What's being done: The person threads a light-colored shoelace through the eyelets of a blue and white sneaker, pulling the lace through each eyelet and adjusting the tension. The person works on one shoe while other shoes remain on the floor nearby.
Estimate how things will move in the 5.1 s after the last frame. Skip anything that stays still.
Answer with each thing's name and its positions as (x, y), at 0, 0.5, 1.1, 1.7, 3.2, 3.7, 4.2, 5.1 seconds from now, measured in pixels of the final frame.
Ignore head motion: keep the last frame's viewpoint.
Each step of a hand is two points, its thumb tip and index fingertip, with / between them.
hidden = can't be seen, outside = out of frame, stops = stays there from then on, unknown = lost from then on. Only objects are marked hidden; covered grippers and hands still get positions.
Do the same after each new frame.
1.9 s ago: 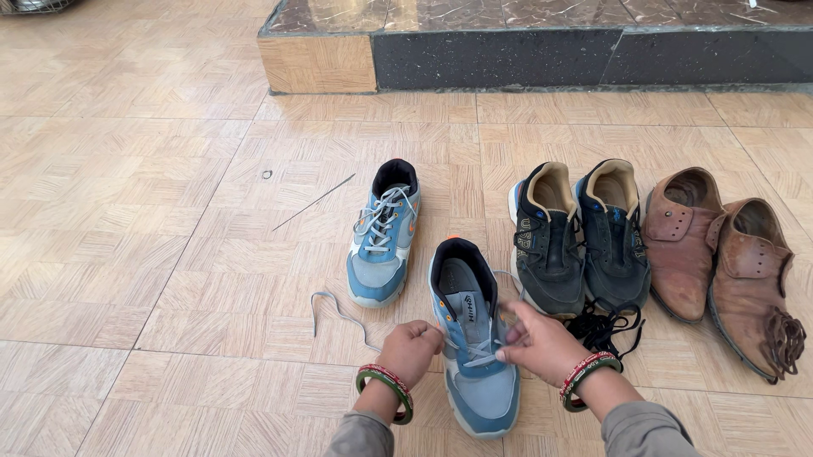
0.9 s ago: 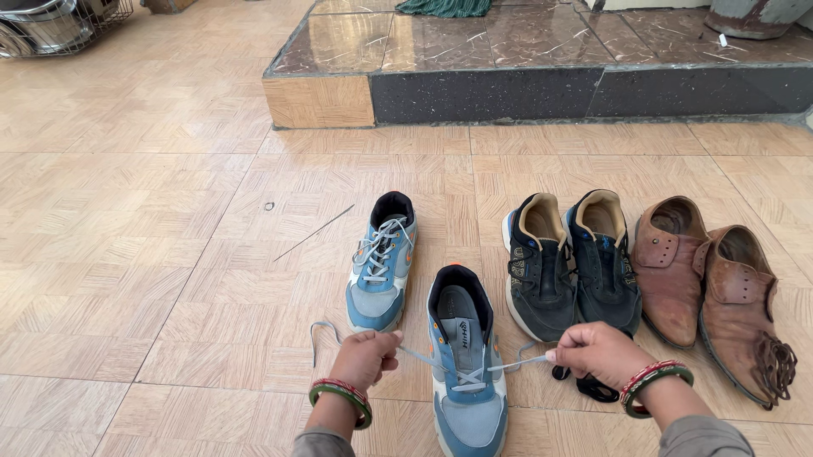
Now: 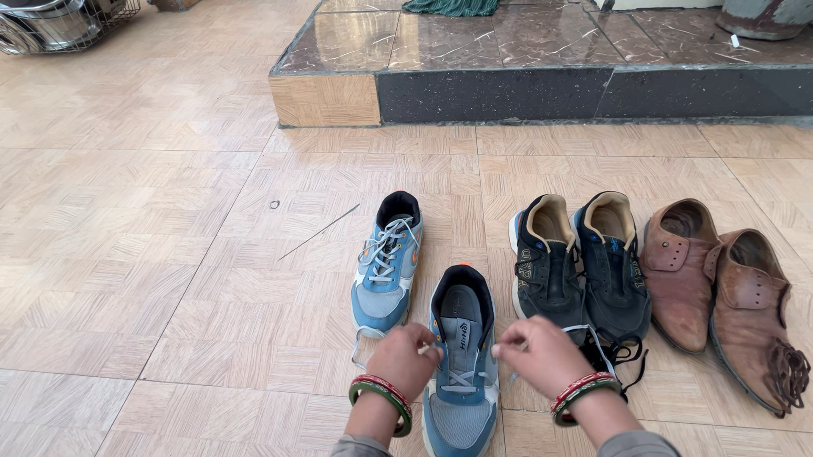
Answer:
light gray-blue shoelace: (460, 377) (460, 375) (483, 326) (452, 335) (429, 331) (444, 331) (435, 313) (457, 327)
left hand: (440, 348)/(429, 339) (431, 359)/(415, 367) (501, 334)/(487, 318) (433, 272)/(436, 271) (389, 317)/(377, 309) (431, 297)/(424, 317) (403, 234)/(406, 269) (437, 298)/(435, 305)
right hand: (498, 350)/(511, 347) (499, 366)/(510, 376) (483, 304)/(496, 311) (461, 360)/(453, 355) (450, 318)/(455, 332) (454, 328)/(452, 340) (444, 316)/(437, 317) (494, 288)/(493, 286)

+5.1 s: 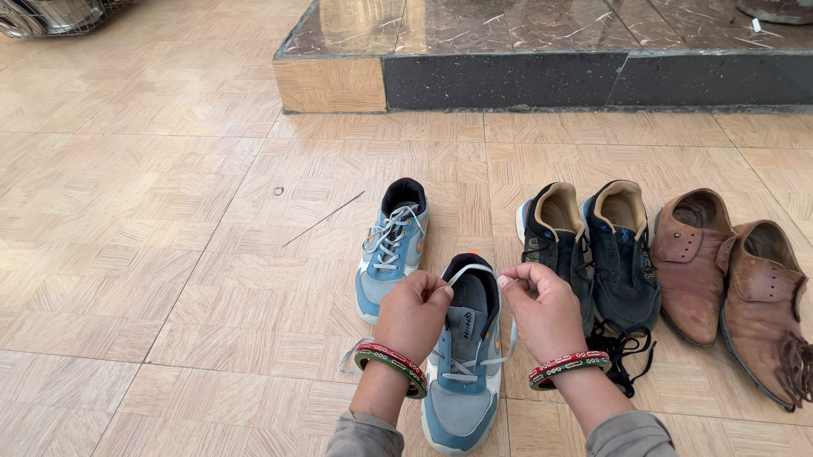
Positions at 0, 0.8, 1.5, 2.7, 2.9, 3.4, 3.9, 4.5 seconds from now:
light gray-blue shoelace: (465, 317) (461, 334) (445, 328) (446, 329) (448, 331) (450, 338) (470, 349) (470, 325)
left hand: (446, 288)/(444, 295) (449, 345)/(461, 339) (451, 362)/(448, 369) (470, 371)/(466, 366) (463, 377)/(452, 363) (490, 379)/(484, 374) (453, 368)/(454, 364) (489, 348)/(480, 350)
right hand: (503, 279)/(503, 277) (472, 347)/(499, 370) (483, 348)/(488, 366) (487, 348)/(483, 362) (487, 351)/(483, 365) (488, 352)/(484, 363) (488, 353)/(484, 363) (491, 351)/(489, 366)

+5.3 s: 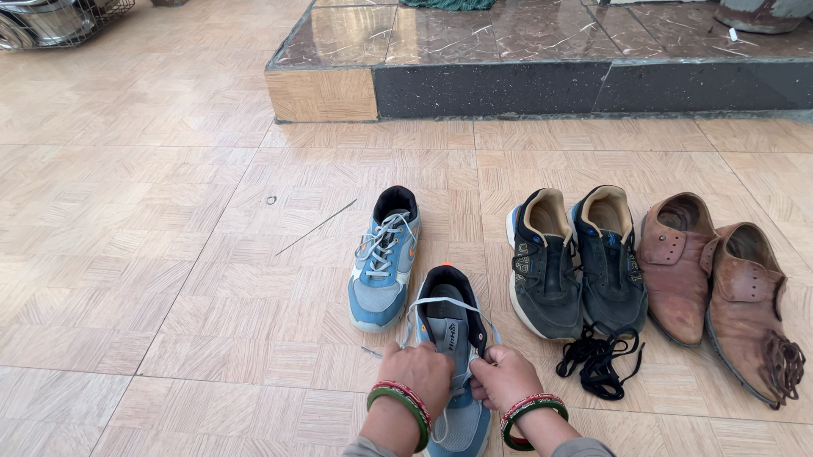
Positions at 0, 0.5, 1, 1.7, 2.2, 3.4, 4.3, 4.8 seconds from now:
light gray-blue shoelace: (457, 353) (437, 303) (449, 357) (461, 354) (470, 343) (445, 345) (438, 332) (435, 357)
left hand: (437, 375)/(439, 380) (506, 356)/(519, 356) (435, 336)/(409, 339) (438, 360)/(441, 356) (460, 299)/(465, 313) (438, 379)/(432, 377) (485, 389)/(478, 388) (410, 342)/(412, 343)
right hand: (472, 362)/(474, 372) (483, 366)/(486, 342) (469, 362)/(468, 370) (471, 362)/(470, 371) (471, 359)/(473, 368) (468, 354)/(474, 372) (471, 348)/(473, 362) (454, 340)/(453, 335)

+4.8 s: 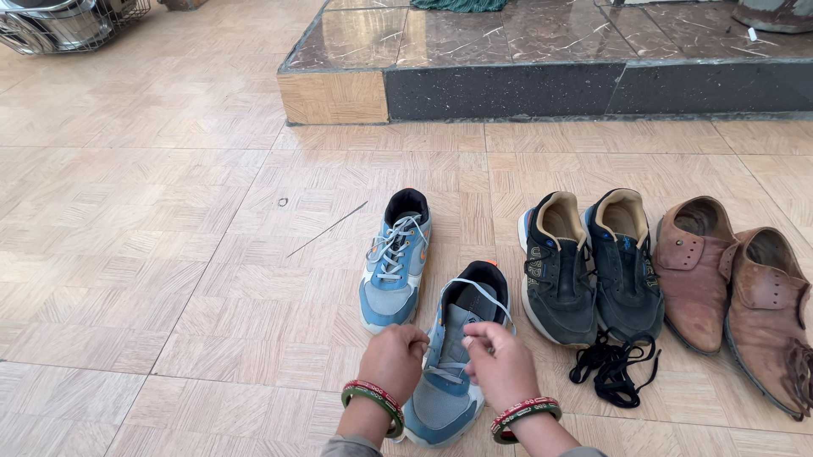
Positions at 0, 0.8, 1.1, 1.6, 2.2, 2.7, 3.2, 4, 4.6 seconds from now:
light gray-blue shoelace: (447, 355) (445, 352) (446, 351) (460, 346) (489, 345) (457, 345) (465, 339) (464, 345) (473, 344)
left hand: (422, 340)/(425, 340) (431, 352)/(431, 353) (434, 350)/(434, 347) (435, 320)/(432, 324) (426, 323)/(424, 326) (446, 351)/(434, 348) (456, 324)/(440, 320) (438, 349)/(449, 341) (441, 362)/(452, 366)
right hand: (467, 339)/(466, 334) (453, 351)/(441, 344) (447, 349)/(444, 347) (476, 336)/(471, 336) (660, 252)/(685, 242) (460, 351)/(459, 347) (467, 340)/(467, 341) (471, 348)/(468, 337) (462, 382)/(466, 376)

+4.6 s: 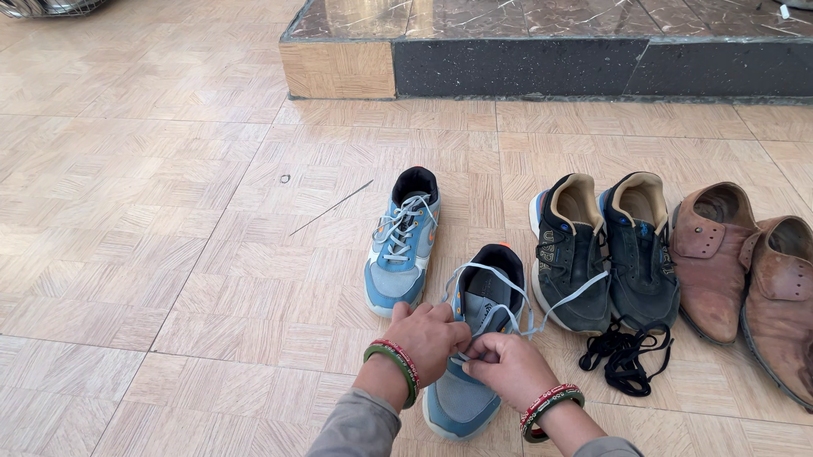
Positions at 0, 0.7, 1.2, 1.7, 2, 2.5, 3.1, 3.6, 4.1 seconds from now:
left hand: (446, 349)/(457, 354) (441, 341)/(450, 337) (451, 357)/(459, 361) (446, 348)/(447, 344) (451, 349)/(447, 343) (457, 349)/(463, 340) (463, 354)/(465, 336) (440, 329)/(449, 320) (461, 340)/(452, 349)
right hand: (467, 369)/(471, 363) (480, 378)/(476, 359) (471, 372)/(474, 364) (466, 356)/(472, 355) (465, 345)/(467, 345) (470, 340)/(473, 345) (471, 344)/(477, 351) (467, 341)/(466, 334) (475, 334)/(469, 342)

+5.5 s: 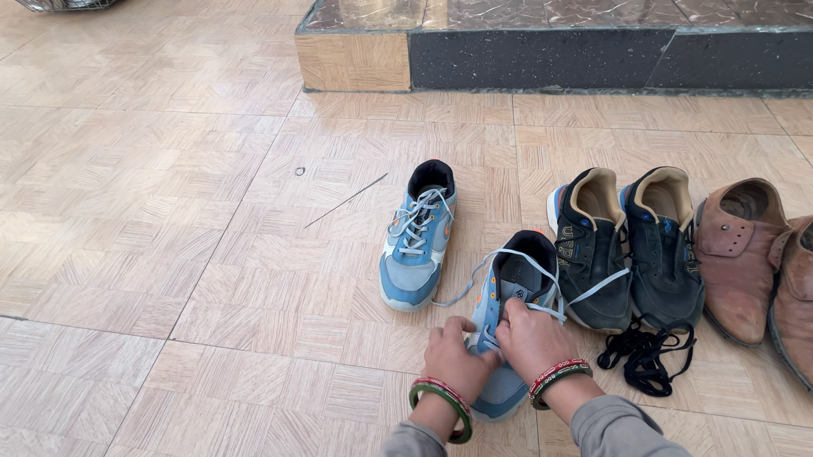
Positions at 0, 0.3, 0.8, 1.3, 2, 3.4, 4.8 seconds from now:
light gray-blue shoelace: (511, 317) (517, 314) (525, 314) (533, 316) (521, 325) (515, 298) (517, 306)
left hand: (495, 359)/(468, 333) (493, 371)/(465, 339) (490, 374)/(460, 341) (509, 347)/(505, 337) (495, 338)/(497, 346) (500, 325)/(501, 330) (508, 317)/(505, 313)
right hand: (502, 321)/(512, 320) (514, 319)/(520, 317) (538, 302)/(538, 291) (537, 350)/(541, 343) (539, 338)/(531, 335) (524, 314)/(525, 302) (506, 337)/(504, 339)

